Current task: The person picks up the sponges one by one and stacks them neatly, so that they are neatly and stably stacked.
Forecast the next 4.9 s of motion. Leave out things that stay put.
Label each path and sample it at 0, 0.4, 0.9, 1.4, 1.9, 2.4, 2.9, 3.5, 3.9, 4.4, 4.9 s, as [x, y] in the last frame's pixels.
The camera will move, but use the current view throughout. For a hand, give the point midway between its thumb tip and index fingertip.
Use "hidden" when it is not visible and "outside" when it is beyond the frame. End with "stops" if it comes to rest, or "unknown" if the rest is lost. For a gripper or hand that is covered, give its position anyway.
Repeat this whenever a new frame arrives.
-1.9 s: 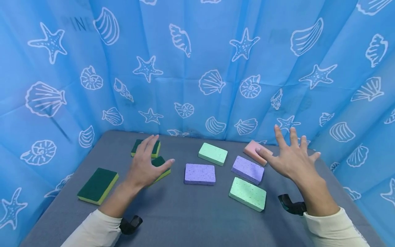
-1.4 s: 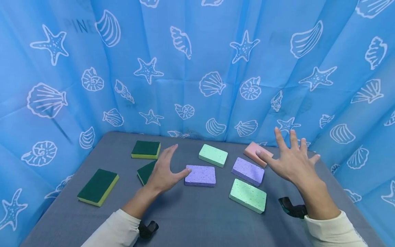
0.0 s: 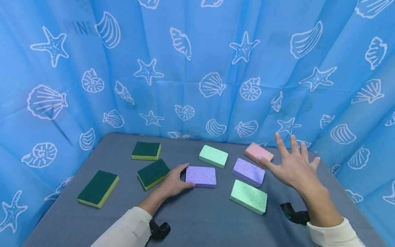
light green sponge: [249, 196] [249, 196] [249, 196] [249, 196] [249, 196] [249, 196] [248, 195] [253, 176] [247, 164] [235, 158] [224, 157]
right hand: [273, 145] [276, 151] [284, 162] [270, 181] [264, 189] [259, 199] [260, 200] [267, 180] [261, 168] [249, 162] [238, 160]

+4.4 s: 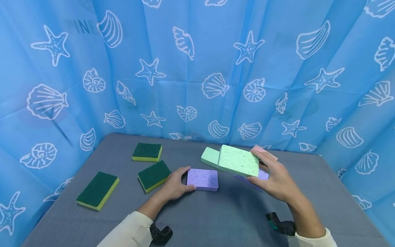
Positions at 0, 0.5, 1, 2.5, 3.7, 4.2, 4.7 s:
light green sponge: [238, 161] [227, 160] [217, 161] [204, 174] stops
right hand: [253, 165] [242, 163] [231, 163] [216, 174] [217, 175] [217, 173] [239, 157]

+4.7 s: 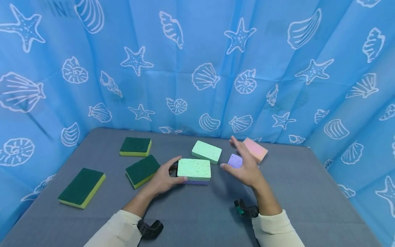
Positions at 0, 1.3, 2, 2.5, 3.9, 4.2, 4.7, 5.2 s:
purple sponge: [236, 163] [236, 163] [242, 167] [246, 165] [243, 148] [241, 148] [227, 156] [218, 156]
right hand: [230, 150] [257, 163] [252, 170] [256, 168] [252, 155] [247, 156] [233, 158] [223, 159]

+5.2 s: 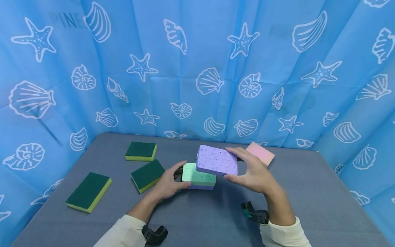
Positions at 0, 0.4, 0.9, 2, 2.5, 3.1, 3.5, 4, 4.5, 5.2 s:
purple sponge: [217, 161] [209, 162] [204, 164] [200, 169] stops
left hand: [193, 171] [193, 172] [194, 172] [193, 171] [193, 171] [192, 163] [195, 164] stops
right hand: [227, 163] [221, 163] [215, 164] [210, 168] [211, 168] [210, 168] [210, 168] [215, 161] [233, 143] [232, 145]

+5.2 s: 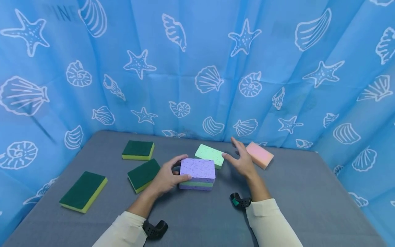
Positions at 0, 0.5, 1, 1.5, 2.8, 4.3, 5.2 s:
light green sponge: [210, 154] [210, 154] [210, 154] [212, 153] [219, 140] [206, 148] [199, 158]
right hand: [232, 145] [225, 155] [223, 158] [225, 157] [234, 144] [222, 149] [214, 157]

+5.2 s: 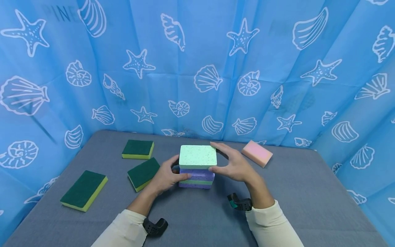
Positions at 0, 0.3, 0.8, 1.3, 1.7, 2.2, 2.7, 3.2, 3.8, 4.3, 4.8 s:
right hand: [213, 155] [212, 157] [211, 159] [211, 162] [212, 164] [212, 164] [213, 164] [227, 148] [282, 134] [280, 142] [269, 153]

